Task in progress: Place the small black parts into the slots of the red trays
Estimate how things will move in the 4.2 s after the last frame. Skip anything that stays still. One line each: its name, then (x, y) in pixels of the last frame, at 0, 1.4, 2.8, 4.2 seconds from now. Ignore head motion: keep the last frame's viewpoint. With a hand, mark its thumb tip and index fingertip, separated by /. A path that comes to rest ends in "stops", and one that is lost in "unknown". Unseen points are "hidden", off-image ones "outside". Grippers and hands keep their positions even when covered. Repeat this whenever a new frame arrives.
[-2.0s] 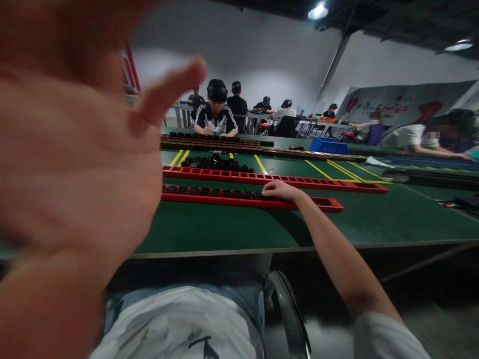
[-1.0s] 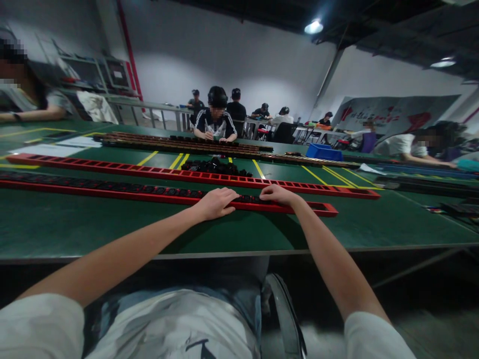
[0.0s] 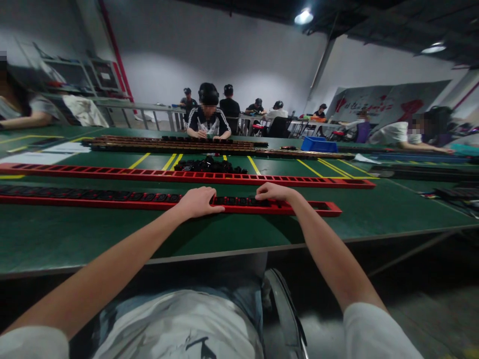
long red slotted tray filled with black parts: (136, 199) (134, 199) (149, 200) (149, 200)

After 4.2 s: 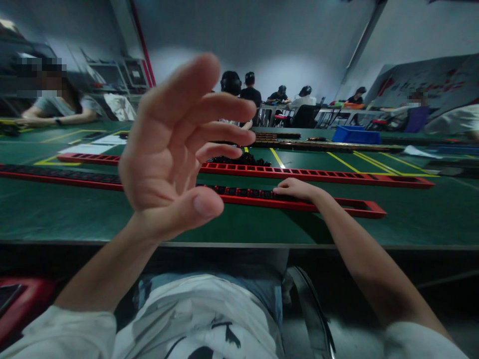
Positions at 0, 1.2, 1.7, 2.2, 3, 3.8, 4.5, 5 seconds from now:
long red slotted tray filled with black parts: (210, 193) (210, 193) (210, 193) (210, 193) (210, 193) (176, 187) (166, 190) (168, 189)
right hand: (271, 191)/(280, 198) (271, 192)/(280, 198) (271, 192)/(277, 197) (271, 192)/(281, 199) (271, 193)/(281, 198) (271, 193)/(277, 198) (270, 194)/(274, 197) (277, 194)/(271, 194)

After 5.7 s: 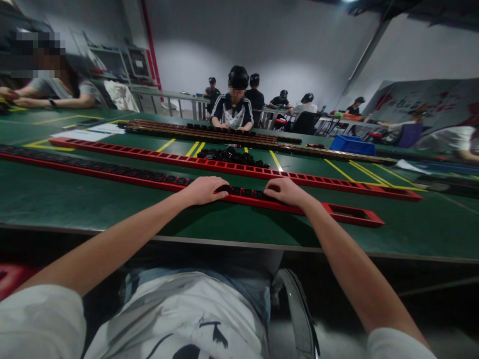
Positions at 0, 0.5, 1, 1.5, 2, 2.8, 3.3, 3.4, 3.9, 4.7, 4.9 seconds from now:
left hand: (228, 193)/(229, 187) (227, 193)/(229, 186) (227, 193)/(229, 186) (227, 193)/(229, 186) (227, 193)/(229, 186) (249, 197)/(254, 195) (249, 195)/(250, 191) (248, 195)/(248, 189) (241, 194)/(241, 190) (243, 194)/(242, 191) (235, 196)/(236, 187)
right hand: (264, 192)/(265, 194) (263, 193)/(266, 195) (264, 192)/(265, 195) (265, 188)/(269, 197) (264, 191)/(265, 194) (261, 190)/(265, 196) (255, 192)/(253, 194) (255, 194)/(252, 194) (250, 192)/(250, 194) stops

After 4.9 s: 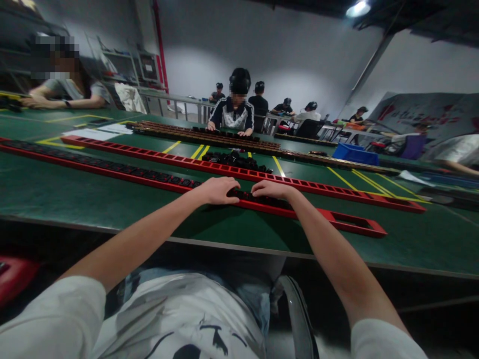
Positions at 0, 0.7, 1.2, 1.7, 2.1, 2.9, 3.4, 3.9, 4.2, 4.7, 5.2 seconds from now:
left hand: (238, 200)/(239, 190) (238, 202)/(230, 192) (234, 202)/(228, 189) (229, 199)/(224, 188) (240, 201)/(234, 189) (236, 199)/(231, 189) (236, 198)/(230, 188) (236, 198)/(231, 188) (235, 198)/(231, 189) (235, 198)/(231, 189) (224, 199)/(217, 188)

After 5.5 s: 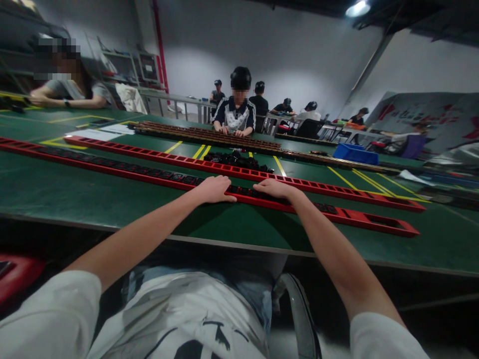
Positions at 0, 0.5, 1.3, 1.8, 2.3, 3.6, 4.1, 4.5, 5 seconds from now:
left hand: (236, 199)/(229, 189) (239, 200)/(232, 191) (239, 200)/(232, 189) (239, 199)/(232, 189) (238, 200)/(232, 189) (238, 200)/(232, 189) (238, 201)/(231, 190) (228, 199)/(223, 187) (227, 198)/(222, 187)
right hand: (251, 187)/(262, 195) (250, 191)/(260, 197) (255, 190)/(260, 196) (255, 188)/(261, 194) (254, 189)/(257, 196) (250, 185)/(251, 187) (247, 191)/(249, 194) stops

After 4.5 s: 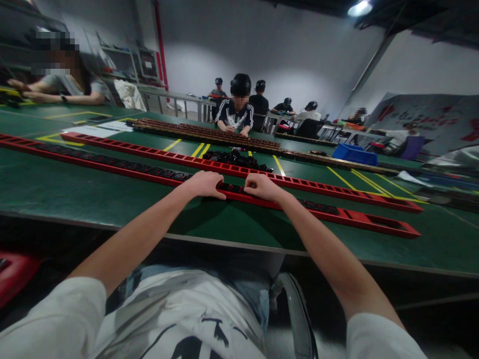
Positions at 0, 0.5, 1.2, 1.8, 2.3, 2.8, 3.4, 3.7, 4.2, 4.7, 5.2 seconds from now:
left hand: (226, 198)/(222, 186) (225, 197)/(220, 186) (234, 198)/(229, 187) (234, 198)/(230, 187) (233, 198)/(229, 188) (234, 198)/(230, 188) (234, 198)/(230, 188) (234, 198)/(230, 188) (234, 198)/(229, 188) (234, 190)/(233, 186) (235, 188)/(234, 187)
right hand: (246, 190)/(248, 192) (248, 188)/(250, 190) (258, 184)/(260, 187) (257, 191)/(259, 193) (247, 189)/(249, 191) (245, 189)/(247, 190) (250, 188)/(241, 189) (251, 188)/(242, 188) (243, 194)/(240, 188) (242, 201)/(238, 189) (241, 200)/(238, 189)

